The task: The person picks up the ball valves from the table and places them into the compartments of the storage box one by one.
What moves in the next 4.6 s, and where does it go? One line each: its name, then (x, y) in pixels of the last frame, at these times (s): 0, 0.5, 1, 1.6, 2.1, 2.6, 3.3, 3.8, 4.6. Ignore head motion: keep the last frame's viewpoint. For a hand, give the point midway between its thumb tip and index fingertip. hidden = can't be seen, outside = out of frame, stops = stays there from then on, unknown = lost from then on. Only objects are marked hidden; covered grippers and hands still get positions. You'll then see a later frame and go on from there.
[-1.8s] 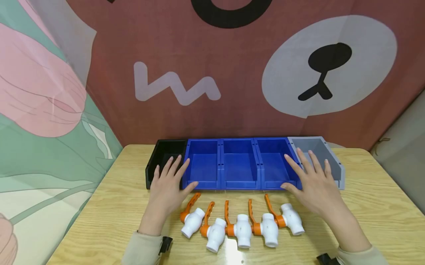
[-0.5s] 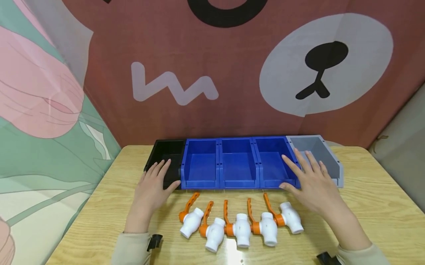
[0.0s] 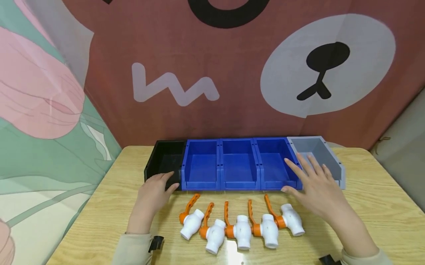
white ball valve with orange handle: (291, 220) (291, 220) (291, 220) (291, 220) (289, 220) (289, 222) (294, 216) (300, 206) (319, 182)
right hand: (286, 173) (286, 176) (286, 184) (284, 208) (280, 224) (285, 223) (286, 216) (293, 208) (311, 186)

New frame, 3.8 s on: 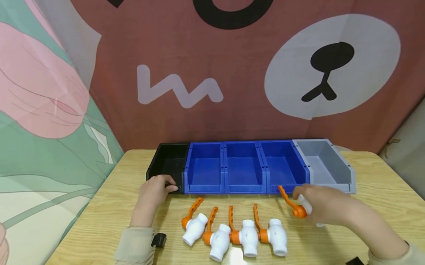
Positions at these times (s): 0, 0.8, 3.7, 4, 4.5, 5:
white ball valve with orange handle: (310, 210) (329, 184) hidden (318, 171) stops
right hand: (302, 212) (320, 189) unknown

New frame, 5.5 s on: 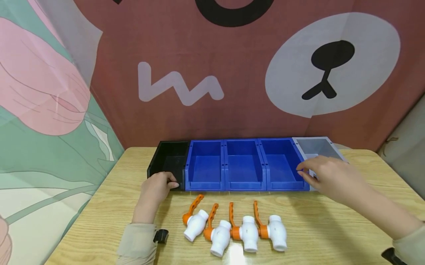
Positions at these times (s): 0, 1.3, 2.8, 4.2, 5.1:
white ball valve with orange handle: (275, 232) (275, 232) (275, 232) (283, 226) (297, 204)
right hand: (301, 174) (271, 217) (267, 241) (279, 234) (296, 215)

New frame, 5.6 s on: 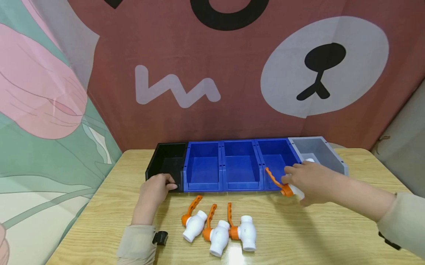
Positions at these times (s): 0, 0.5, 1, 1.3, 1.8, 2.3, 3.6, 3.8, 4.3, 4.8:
white ball valve with orange handle: (296, 188) (292, 177) (288, 169) (284, 165) (280, 163) (278, 165) (277, 169) stops
right hand: (294, 197) (291, 186) (287, 177) (282, 172) (278, 169) (275, 170) stops

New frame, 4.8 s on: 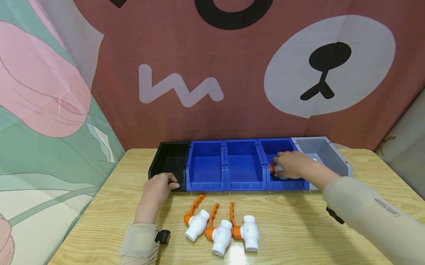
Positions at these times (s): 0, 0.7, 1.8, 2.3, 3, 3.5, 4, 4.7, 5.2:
left hand: (179, 186) (179, 186) (179, 186) (180, 185) (179, 186) (179, 186) (179, 186) (180, 184) (179, 177)
right hand: (277, 172) (281, 176) (296, 175) (307, 168) (319, 169) (321, 175) (322, 182) stops

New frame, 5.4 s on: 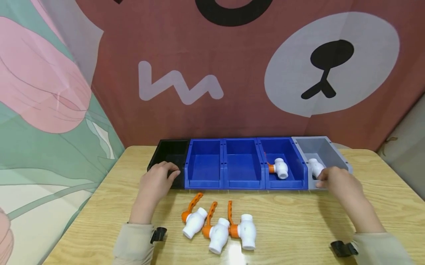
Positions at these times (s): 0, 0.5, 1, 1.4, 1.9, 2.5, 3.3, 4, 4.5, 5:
white ball valve with orange handle: (245, 231) (245, 231) (245, 231) (245, 231) (245, 231) (245, 231) (246, 231) (251, 226) (250, 202) (250, 186)
left hand: (180, 173) (189, 174) (211, 177) (226, 189) (248, 210) (257, 232) (255, 239) (258, 235) (257, 209) (257, 192)

